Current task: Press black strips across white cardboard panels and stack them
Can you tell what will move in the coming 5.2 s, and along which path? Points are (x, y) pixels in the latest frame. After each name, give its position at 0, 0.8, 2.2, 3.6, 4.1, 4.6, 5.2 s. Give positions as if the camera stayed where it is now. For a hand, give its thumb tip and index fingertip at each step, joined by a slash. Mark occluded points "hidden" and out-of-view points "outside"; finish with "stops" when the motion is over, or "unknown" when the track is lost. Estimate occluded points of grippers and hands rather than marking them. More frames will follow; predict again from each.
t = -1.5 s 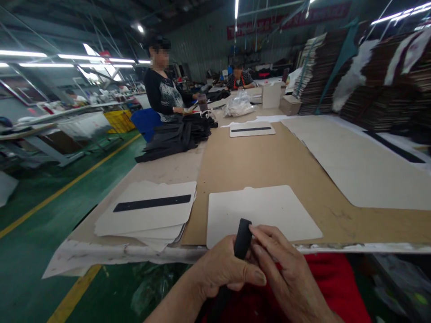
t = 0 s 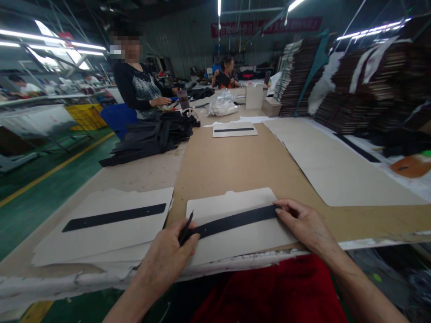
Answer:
bundle of black strips: (185, 231) (189, 227) (197, 227) (156, 273) hidden hidden (217, 119)
white cardboard panel: (236, 224) (236, 224) (236, 224) (236, 224) (238, 192) (240, 162) (233, 117)
left hand: (196, 232)/(197, 229) (197, 226)/(199, 223) (195, 230)/(198, 228) (195, 246)/(211, 222) unknown
right hand: (277, 208)/(273, 205) (276, 209)/(271, 204) (275, 214)/(272, 210) (282, 226)/(264, 214) unknown

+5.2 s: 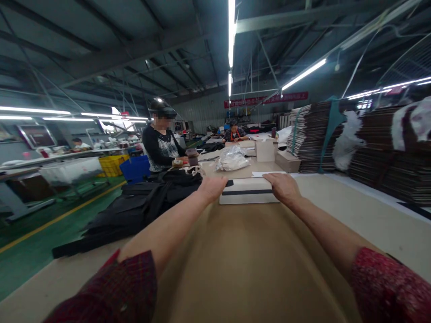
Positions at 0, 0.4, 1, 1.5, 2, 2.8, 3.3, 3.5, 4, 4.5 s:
bundle of black strips: (228, 183) (185, 226) (276, 234) outside hidden hidden hidden hidden hidden hidden
white cardboard panel: (248, 182) (244, 195) (248, 198) stops
left hand: (221, 185)/(225, 184) (224, 207)/(228, 204) (271, 240)/(266, 239) outside unknown
right hand: (273, 184)/(263, 180) (268, 201)/(263, 200) (403, 236)/(398, 248) unknown

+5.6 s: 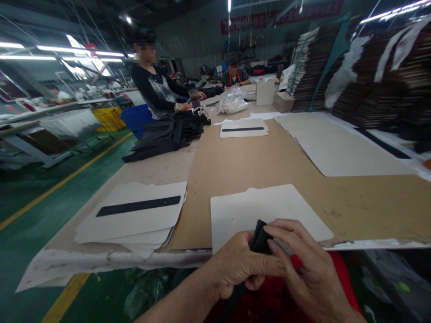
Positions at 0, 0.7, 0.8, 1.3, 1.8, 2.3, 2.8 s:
bundle of black strips: (257, 242) (255, 261) (241, 260) (203, 225) (206, 219) stops
black strip: hidden (273, 270) (270, 261) (259, 223) (256, 215) stops
left hand: (292, 269)/(274, 260) (278, 288)/(275, 290) (261, 279)/(259, 283) (221, 229)/(217, 234) (225, 222)/(220, 225) (222, 220)/(215, 223) (222, 221)/(216, 224)
right hand: (276, 245)/(264, 233) (288, 263)/(286, 276) (303, 249)/(300, 255) (308, 212)/(307, 216) (300, 202)/(299, 208) stops

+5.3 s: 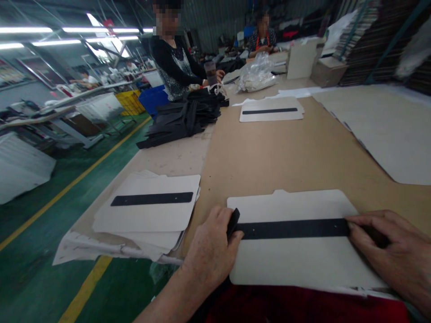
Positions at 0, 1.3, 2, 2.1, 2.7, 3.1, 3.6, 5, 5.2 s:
bundle of black strips: (232, 224) hidden (251, 94) (249, 91) (215, 127) (250, 115) (380, 163) hidden (279, 220)
black strip: (292, 229) hidden hidden hidden (262, 114) (272, 108) (270, 112) stops
white cardboard panel: (294, 235) hidden (291, 91) (278, 81) (264, 109) (272, 105) (270, 111) stops
white cardboard panel: (407, 157) (407, 157) (407, 157) (407, 157) (407, 157) (407, 157) (417, 156) (345, 212) (334, 227)

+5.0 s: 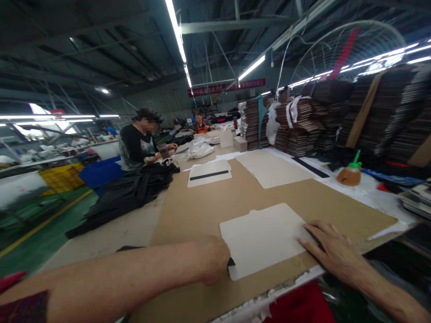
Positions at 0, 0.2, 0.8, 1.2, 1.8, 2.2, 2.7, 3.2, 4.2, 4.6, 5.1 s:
bundle of black strips: hidden (213, 263) (231, 286) (230, 290) (237, 301) (241, 311) outside (193, 312) (186, 261) stops
black strip: hidden hidden hidden hidden hidden hidden hidden (248, 292) (238, 246) stops
white cardboard panel: (266, 238) (249, 252) (239, 250) stops
right hand: (301, 238)/(301, 229) (293, 252)/(290, 239) (248, 291)/(235, 261) (250, 299)/(233, 271) (254, 310)/(240, 292) (257, 320)/(242, 296) outside (280, 257)/(288, 264) (272, 226)/(276, 225) (272, 227)/(275, 226) (273, 230)/(276, 232)

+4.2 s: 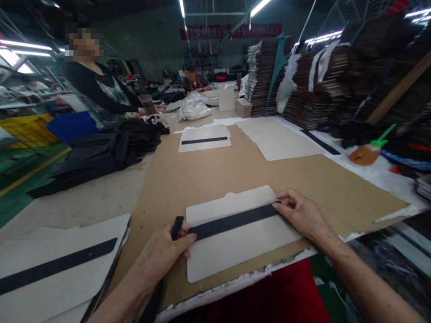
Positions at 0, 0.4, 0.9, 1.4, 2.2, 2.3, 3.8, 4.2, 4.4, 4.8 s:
bundle of black strips: (174, 235) (176, 232) (177, 234) (181, 244) (189, 232) (189, 232) hidden hidden hidden (170, 139)
white cardboard panel: (237, 228) (237, 228) (237, 228) (237, 228) (237, 228) (237, 228) (237, 228) (237, 228) (225, 191) (208, 138)
left hand: (199, 232)/(195, 235) (199, 233)/(194, 237) (196, 236)/(197, 234) (193, 250)/(197, 253) (194, 238)/(197, 237) (194, 238)/(197, 237) unknown

